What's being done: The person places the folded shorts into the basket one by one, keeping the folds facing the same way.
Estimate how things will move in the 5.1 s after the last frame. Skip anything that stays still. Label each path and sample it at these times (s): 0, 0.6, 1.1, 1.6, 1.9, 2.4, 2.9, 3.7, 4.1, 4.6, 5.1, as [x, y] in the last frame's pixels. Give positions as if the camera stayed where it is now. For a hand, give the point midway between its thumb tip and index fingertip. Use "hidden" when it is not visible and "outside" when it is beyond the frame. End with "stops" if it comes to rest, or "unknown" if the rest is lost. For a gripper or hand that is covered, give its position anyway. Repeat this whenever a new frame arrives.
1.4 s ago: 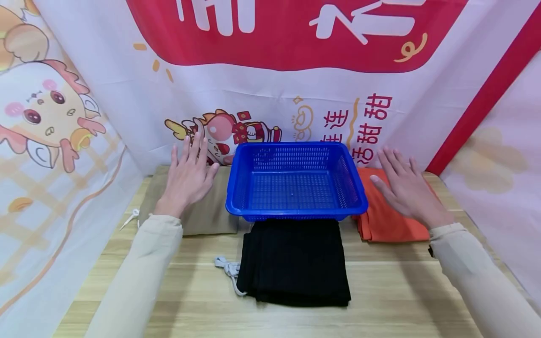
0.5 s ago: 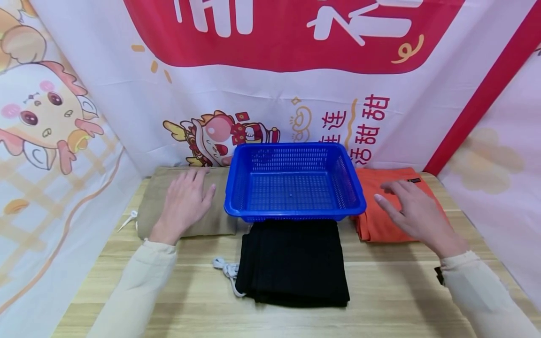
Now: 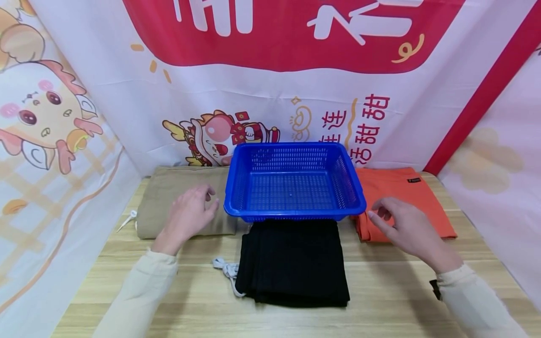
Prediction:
left hand: [213, 197] [226, 220] [241, 231] [250, 234] [256, 224] [257, 224] [260, 227] [271, 236] [265, 240] [268, 244] [269, 237]
right hand: [364, 215] [347, 235] [336, 239] [334, 241] [329, 240] [327, 239] [326, 239] [325, 247] [323, 237] [330, 239] [329, 236]

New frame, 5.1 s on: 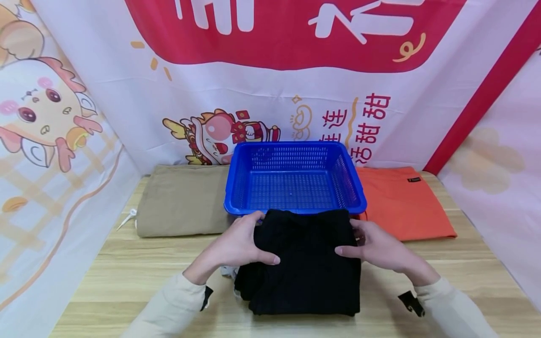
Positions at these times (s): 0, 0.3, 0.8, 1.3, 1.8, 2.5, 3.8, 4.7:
folded black shorts: [303, 262] [304, 260] [304, 250] [303, 221] [304, 188] [307, 158] [299, 174] [295, 178]
left hand: [269, 236] [268, 232] [264, 220] [264, 192] [262, 162] [264, 136] [265, 156] [264, 165]
right hand: [330, 235] [330, 233] [334, 221] [337, 200] [337, 167] [339, 139] [323, 159] [322, 166]

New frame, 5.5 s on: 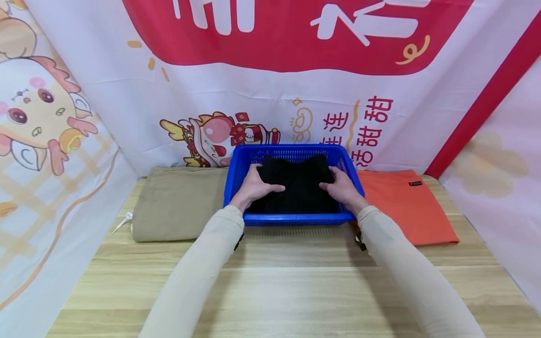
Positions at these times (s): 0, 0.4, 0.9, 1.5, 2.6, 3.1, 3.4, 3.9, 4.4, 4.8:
left hand: [267, 174] [261, 176] [260, 173] [273, 188] [276, 188] [274, 179] [270, 177] [265, 183] [238, 184] [200, 176]
right hand: [320, 174] [319, 178] [318, 179] [304, 190] [303, 194] [306, 183] [304, 185] [308, 197] [299, 216] [286, 235]

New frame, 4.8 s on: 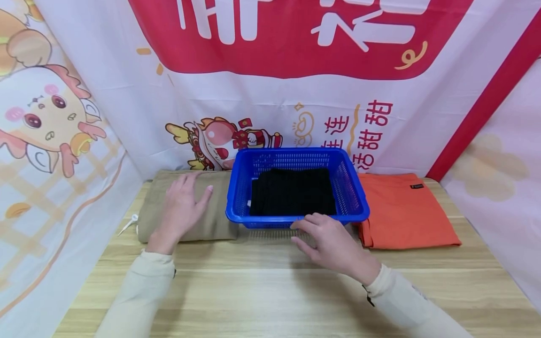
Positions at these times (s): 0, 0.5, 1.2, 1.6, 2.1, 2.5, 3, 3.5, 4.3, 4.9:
folded khaki shorts: [188, 206] [188, 206] [188, 206] [190, 207] [189, 212] [185, 225] [182, 237] [183, 237] [183, 242] [182, 249]
left hand: [204, 178] [171, 179] [159, 195] [160, 204] [160, 213] [153, 225] [149, 229] stops
right hand: [287, 236] [278, 250] [278, 259] [277, 261] [275, 264] [272, 265] [262, 267] [242, 261] [228, 244] [225, 250]

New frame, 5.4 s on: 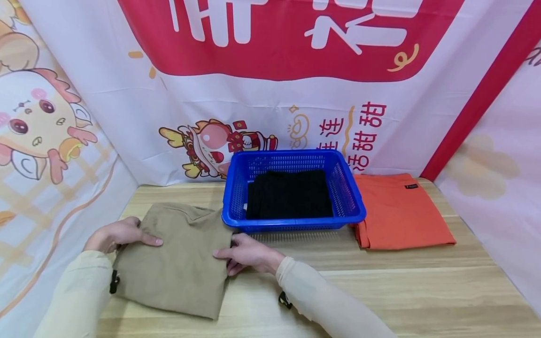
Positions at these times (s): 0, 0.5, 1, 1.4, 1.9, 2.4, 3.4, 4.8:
folded khaki shorts: [178, 257] [175, 263] [175, 261] [180, 254] [175, 251] [179, 239] [219, 201] [288, 170]
left hand: [147, 234] [153, 234] [155, 233] [158, 227] [152, 217] [149, 208] [172, 174] [239, 152]
right hand: [212, 252] [206, 266] [207, 274] [208, 269] [208, 267] [210, 263] [267, 204] [335, 151]

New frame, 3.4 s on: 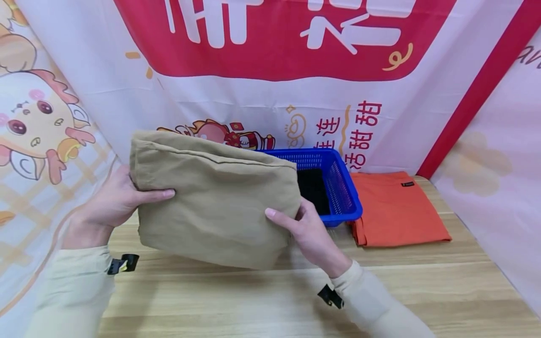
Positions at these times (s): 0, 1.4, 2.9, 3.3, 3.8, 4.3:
folded khaki shorts: [216, 200] [285, 168] [294, 173] [292, 180] [289, 186] [288, 187]
left hand: [170, 174] [236, 151] [257, 160] [255, 165] [252, 175] [246, 171]
right hand: [264, 202] [331, 149] [329, 151] [326, 158] [325, 171] [317, 171]

